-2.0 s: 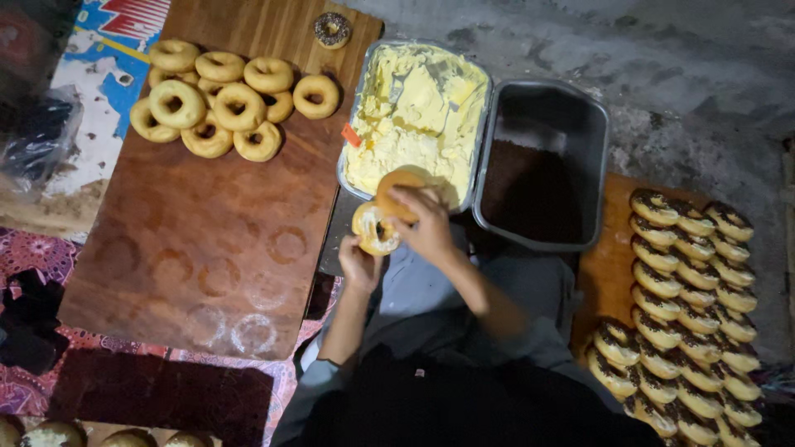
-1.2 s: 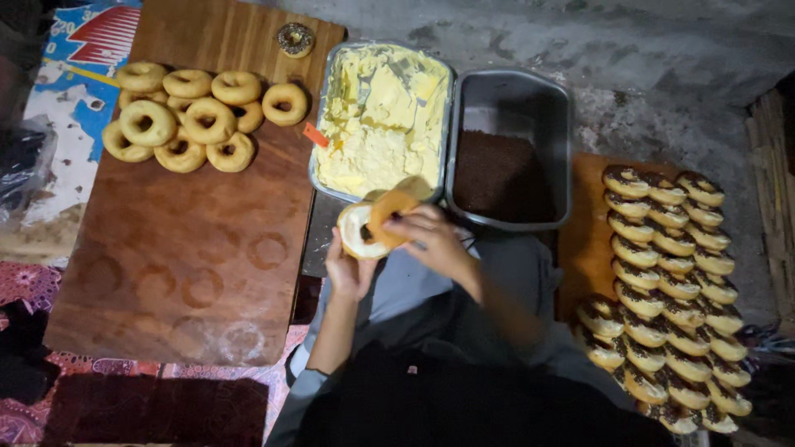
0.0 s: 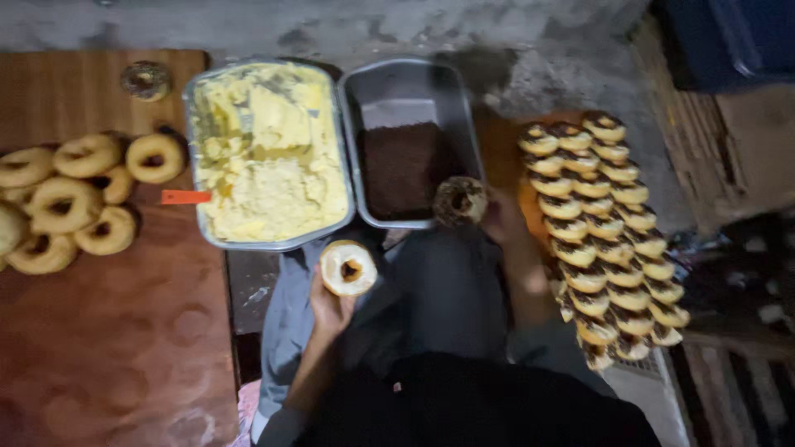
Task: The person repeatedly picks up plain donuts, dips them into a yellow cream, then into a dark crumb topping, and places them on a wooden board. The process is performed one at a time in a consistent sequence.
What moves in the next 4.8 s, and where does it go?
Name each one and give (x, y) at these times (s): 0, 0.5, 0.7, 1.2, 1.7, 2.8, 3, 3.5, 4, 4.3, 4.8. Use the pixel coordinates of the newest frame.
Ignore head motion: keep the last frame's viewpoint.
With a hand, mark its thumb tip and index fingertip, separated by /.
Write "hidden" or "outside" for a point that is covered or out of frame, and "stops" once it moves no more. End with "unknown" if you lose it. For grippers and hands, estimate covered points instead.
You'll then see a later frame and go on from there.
ring donut with cream and chocolate sprinkles: (460, 201) (547, 240) (539, 250) (529, 257) stops
ring donut with cream and chocolate sprinkles: (348, 268) (347, 263) (349, 264) (392, 264) (394, 191) (483, 194) (403, 171) (482, 198) (539, 223) (511, 233) (511, 233)
left hand: (315, 266)/(338, 251) (314, 260)/(336, 243) (316, 263)/(340, 245) (356, 261)/(371, 258) (343, 264)/(358, 255) (349, 257)/(355, 248) (345, 258)/(352, 247) (342, 257)/(351, 248) (347, 261)/(355, 250) (255, 307)/(256, 292) (146, 178)/(141, 179)
right hand: (487, 195)/(474, 187) (566, 246)/(573, 234) (557, 253)/(565, 246) (422, 237)/(408, 238) (402, 207)/(389, 192) (500, 185)/(486, 175) (400, 182)/(394, 175) (490, 198)/(485, 180) (553, 223)/(558, 216) (535, 233)/(545, 233) (450, 274)/(455, 265)

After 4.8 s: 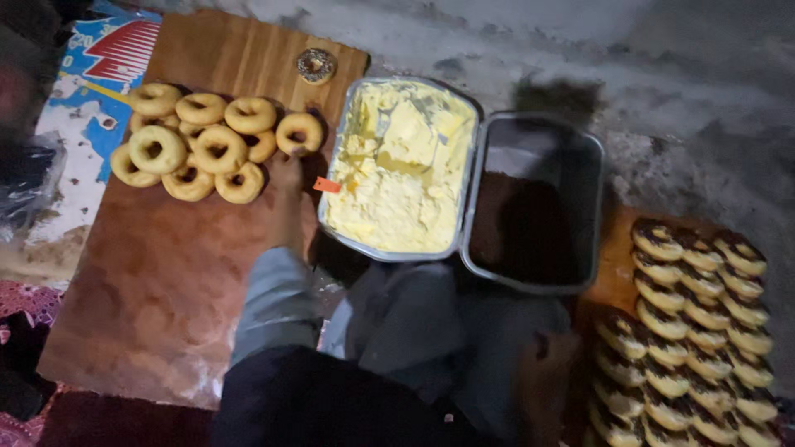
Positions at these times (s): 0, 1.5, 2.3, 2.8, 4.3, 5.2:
golden ring donut: (299, 134) (235, 213) (362, 309) (337, 275) (374, 266) (382, 262)
golden ring donut: (219, 149) (234, 201) (377, 279) (372, 236) (396, 258) (415, 258)
left hand: (298, 142)/(292, 141) (237, 212)/(227, 207) (359, 301)/(350, 275) (309, 263)/(334, 257) (354, 265)/(374, 246) (350, 258)/(382, 245)
right hand: (536, 342)/(544, 335) (532, 338)/(541, 331) (421, 296)/(416, 274) (372, 260)/(369, 247) (394, 284)/(403, 254) (428, 290)/(422, 257)

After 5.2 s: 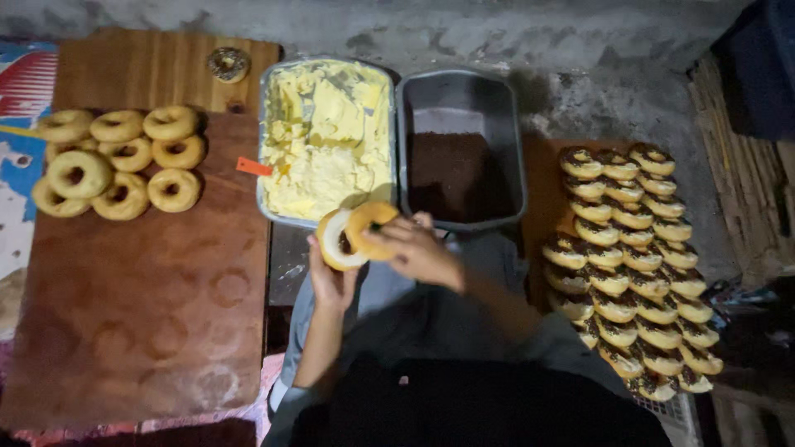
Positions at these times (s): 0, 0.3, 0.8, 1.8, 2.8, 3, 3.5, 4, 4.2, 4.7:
golden ring donut: (342, 238) (388, 265) (387, 261) (412, 265) (476, 186) (557, 214) (565, 206) (546, 213) stops
golden ring donut: (374, 230) (460, 160) (461, 182) (558, 241) stops
golden ring donut: (173, 190) (173, 190) (173, 190) (173, 190) (173, 190) (173, 190) (173, 190) (160, 200) (107, 201) (80, 200)
pale ring donut: (78, 174) (78, 174) (78, 174) (78, 174) (78, 174) (78, 174) (78, 174) (78, 174) (78, 174) (116, 190)
left hand: (310, 240)/(339, 223) (358, 257)/(381, 246) (355, 253)/(381, 248) (390, 245)/(418, 246) (387, 244)/(408, 245) (360, 245)/(386, 244) (216, 282)/(229, 282) (163, 201)/(142, 216) (117, 180)/(68, 197) (134, 209)/(95, 213)
right hand: (391, 255)/(377, 223) (449, 163)/(458, 146) (489, 176)/(478, 165) (535, 236)/(533, 224) (504, 180)/(492, 174) (581, 220)/(571, 210) (580, 198)/(584, 196) (538, 253)/(544, 250) (519, 255)/(526, 252) (464, 234)/(469, 224)

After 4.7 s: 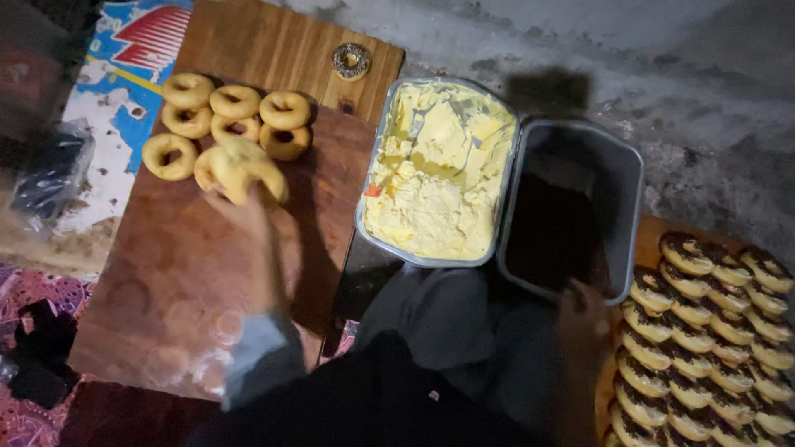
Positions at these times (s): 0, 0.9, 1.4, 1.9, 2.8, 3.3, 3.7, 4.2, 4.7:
golden ring donut: (226, 174) (384, 280) (389, 276) (395, 283) (481, 292) (503, 318) (499, 307) (502, 299) (534, 327)
pale ring donut: (252, 168) (438, 204) (420, 230) (403, 272) (528, 276) (543, 229) (583, 258) (680, 269) (679, 267)
left hand: (258, 186)/(224, 181) (349, 264)/(376, 253) (360, 265)/(381, 252) (369, 263)/(394, 253) (440, 269)/(466, 260) (455, 296)/(476, 290) (454, 289)/(476, 283) (451, 280)/(475, 272) (494, 291)/(514, 297)
right hand: (575, 298)/(581, 287) (425, 236)/(421, 213) (418, 262)/(408, 243) (419, 289)/(410, 268) (506, 311)/(510, 284) (542, 235)/(550, 214) (621, 263)/(608, 249) (699, 276)/(708, 272) (588, 316)/(566, 303)

